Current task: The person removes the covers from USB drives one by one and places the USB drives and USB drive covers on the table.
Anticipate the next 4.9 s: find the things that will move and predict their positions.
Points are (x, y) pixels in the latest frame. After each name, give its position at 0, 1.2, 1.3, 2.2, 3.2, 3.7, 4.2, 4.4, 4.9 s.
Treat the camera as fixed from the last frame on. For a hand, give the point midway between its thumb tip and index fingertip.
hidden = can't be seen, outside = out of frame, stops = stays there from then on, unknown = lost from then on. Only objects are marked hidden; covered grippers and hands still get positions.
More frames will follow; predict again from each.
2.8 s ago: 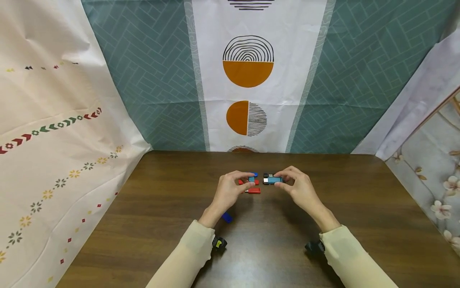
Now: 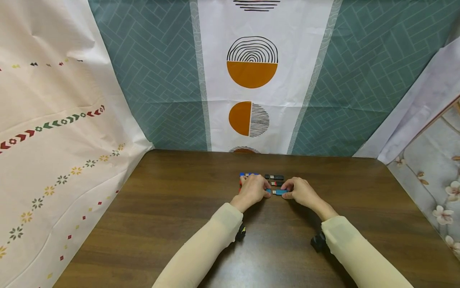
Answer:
dark blue USB drive: (228, 218) (228, 218) (228, 218) (228, 218) (228, 218) (227, 216) (227, 215) (227, 216) (238, 209)
dark blue USB cover: hidden hidden (220, 212) (220, 212) (220, 212) (221, 211) (219, 212) (219, 213) (229, 207)
left hand: (270, 193) (254, 184) (250, 185) (235, 187) (225, 197) (223, 200) (222, 202) (222, 202) (231, 199)
right hand: (280, 194) (281, 190) (279, 190) (252, 202) (230, 217) (224, 219) (226, 219) (226, 218) (236, 212)

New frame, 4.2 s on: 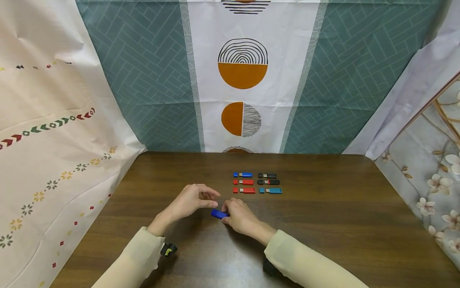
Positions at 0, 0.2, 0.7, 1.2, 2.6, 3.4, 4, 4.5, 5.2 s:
dark blue USB drive: (221, 214) (221, 215) (232, 208) (249, 201) (261, 184) (264, 181) stops
dark blue USB cover: (213, 212) (213, 213) (223, 206) (242, 199) (252, 184) (254, 180) stops
left hand: (216, 201) (216, 202) (225, 198) (242, 196) (254, 186) (255, 182) stops
right hand: (220, 218) (221, 218) (231, 211) (246, 203) (260, 188) (262, 183) (264, 184) stops

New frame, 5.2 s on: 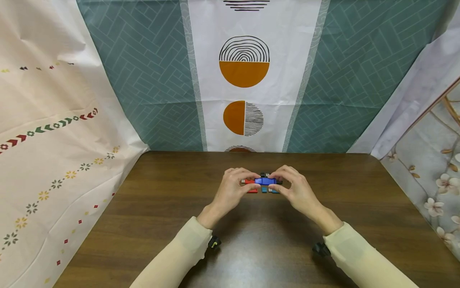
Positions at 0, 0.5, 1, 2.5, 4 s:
dark blue USB drive: (267, 182) (273, 178) (271, 179) (255, 194) (249, 199)
dark blue USB cover: (257, 181) (251, 177) (247, 178) (237, 193) (237, 198)
left hand: (256, 182) (252, 179) (248, 180) (238, 196) (238, 200)
right hand: (269, 184) (274, 181) (272, 182) (256, 195) (249, 201)

